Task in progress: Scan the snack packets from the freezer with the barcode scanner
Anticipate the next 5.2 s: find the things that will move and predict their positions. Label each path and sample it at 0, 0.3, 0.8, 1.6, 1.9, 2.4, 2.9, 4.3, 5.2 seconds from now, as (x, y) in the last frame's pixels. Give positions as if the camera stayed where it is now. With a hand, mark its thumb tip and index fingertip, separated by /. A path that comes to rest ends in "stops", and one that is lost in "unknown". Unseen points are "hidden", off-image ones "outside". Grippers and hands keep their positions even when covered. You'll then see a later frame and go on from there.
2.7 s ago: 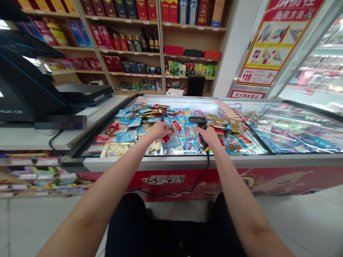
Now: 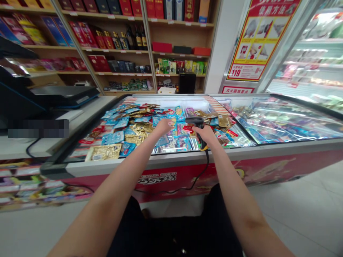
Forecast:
black and yellow barcode scanner: (198, 125) (183, 130) (177, 129) (177, 125) (179, 124) (191, 117) (213, 107) (177, 114) (173, 117)
blue snack packet: hidden hidden (157, 131) (160, 124) (162, 120) (170, 117) (192, 118) hidden hidden
left hand: (173, 129)/(174, 126) (162, 143)/(161, 137) (158, 136)/(157, 130) (160, 127)/(159, 124) (162, 126)/(161, 124) (169, 122)/(167, 121) (190, 118)/(189, 118) (159, 117)/(157, 114) (152, 112)/(148, 111)
right hand: (192, 128)/(196, 132) (179, 134)/(183, 136) (173, 134)/(177, 137) (173, 129)/(176, 134) (175, 129)/(179, 134) (186, 120)/(189, 126) (209, 107)/(211, 108) (173, 118)/(178, 120) (171, 122)/(175, 125)

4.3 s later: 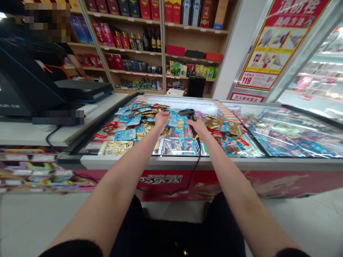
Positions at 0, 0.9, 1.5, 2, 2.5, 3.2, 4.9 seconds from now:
black and yellow barcode scanner: (190, 117) (186, 120) (189, 119) (197, 118) (221, 116) (195, 119) (194, 120)
blue snack packet: (171, 118) (168, 114) (171, 115) (175, 115) (197, 120) (226, 127) (226, 127)
left hand: (170, 118)/(169, 116) (164, 113)/(160, 111) (166, 113)/(163, 112) (171, 115)/(167, 114) unknown
right hand: (185, 121)/(190, 123) (183, 124)/(187, 128) (185, 124)/(190, 127) (193, 121)/(197, 124) (215, 118)/(218, 121) (190, 122)/(194, 124) (193, 116)/(192, 122)

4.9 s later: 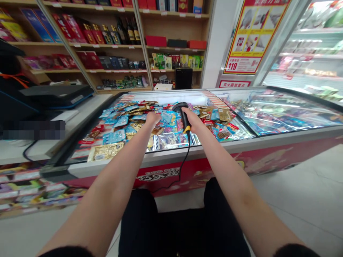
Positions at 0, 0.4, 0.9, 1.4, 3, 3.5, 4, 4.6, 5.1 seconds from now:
black and yellow barcode scanner: (183, 111) (179, 110) (178, 109) (181, 108) (185, 116) (172, 120) (177, 115) (180, 113) (181, 113)
blue snack packet: hidden (168, 120) (168, 118) (171, 116) (196, 118) (196, 118) (196, 118) hidden hidden
gold snack packet: hidden hidden hidden hidden hidden (150, 127) (155, 124) (162, 119) (163, 119)
right hand: (182, 108)/(182, 114) (178, 106)/(178, 113) (176, 105)/(176, 111) (178, 104)/(179, 110) (183, 114)/(184, 119) (171, 117)/(172, 124) (175, 111)/(175, 118) (177, 110)/(178, 118) (179, 109)/(180, 117)

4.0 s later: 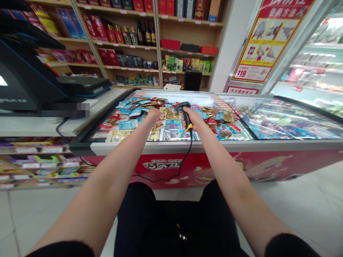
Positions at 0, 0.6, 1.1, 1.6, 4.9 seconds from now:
black and yellow barcode scanner: (185, 111) (188, 109) (189, 109) (200, 108) (187, 109)
gold snack packet: (164, 117) (171, 114) (172, 114) (184, 112) hidden
right hand: (183, 107)/(183, 113) (186, 106)/(186, 112) (187, 106)/(187, 112) (198, 105)/(199, 111) (184, 107)/(186, 113)

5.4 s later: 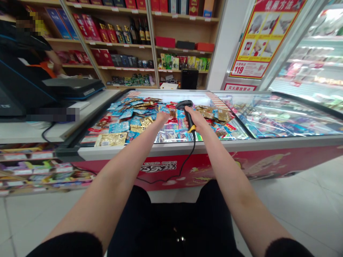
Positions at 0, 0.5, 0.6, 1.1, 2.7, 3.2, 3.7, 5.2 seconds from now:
black and yellow barcode scanner: (187, 110) (214, 104) (216, 106) (199, 112) (175, 114) (176, 113) (177, 113) (209, 109)
red and brown snack packet: (171, 112) (199, 103) (203, 112) hidden hidden hidden hidden hidden
left hand: (173, 118)/(172, 115) (198, 109)/(197, 106) (199, 112)/(200, 110) (180, 116)/(181, 112) (158, 117)/(152, 114) unknown
right hand: (185, 107)/(185, 113) (212, 101)/(211, 107) (215, 102)/(214, 109) (197, 109)/(197, 114) (173, 110)/(173, 117) (174, 110)/(174, 117) (175, 109)/(175, 116) (206, 106)/(207, 112)

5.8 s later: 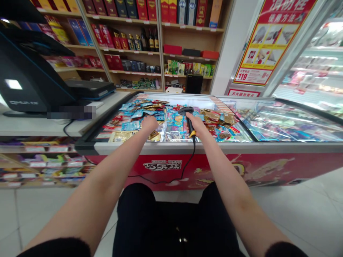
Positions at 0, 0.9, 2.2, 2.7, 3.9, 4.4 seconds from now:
black and yellow barcode scanner: (188, 114) (184, 116) (185, 111) (186, 112) (224, 109) (207, 113)
blue snack packet: hidden hidden (172, 115) (174, 117) (209, 113) hidden
left hand: (158, 125)/(155, 121) (160, 125)/(155, 121) (172, 117)/(170, 115) (173, 118)/(170, 115) (206, 114)/(206, 108) (188, 118)/(187, 112)
right hand: (186, 113)/(186, 119) (180, 112)/(182, 120) (183, 107)/(183, 115) (184, 108)/(184, 116) (223, 105)/(221, 112) (206, 110)/(205, 116)

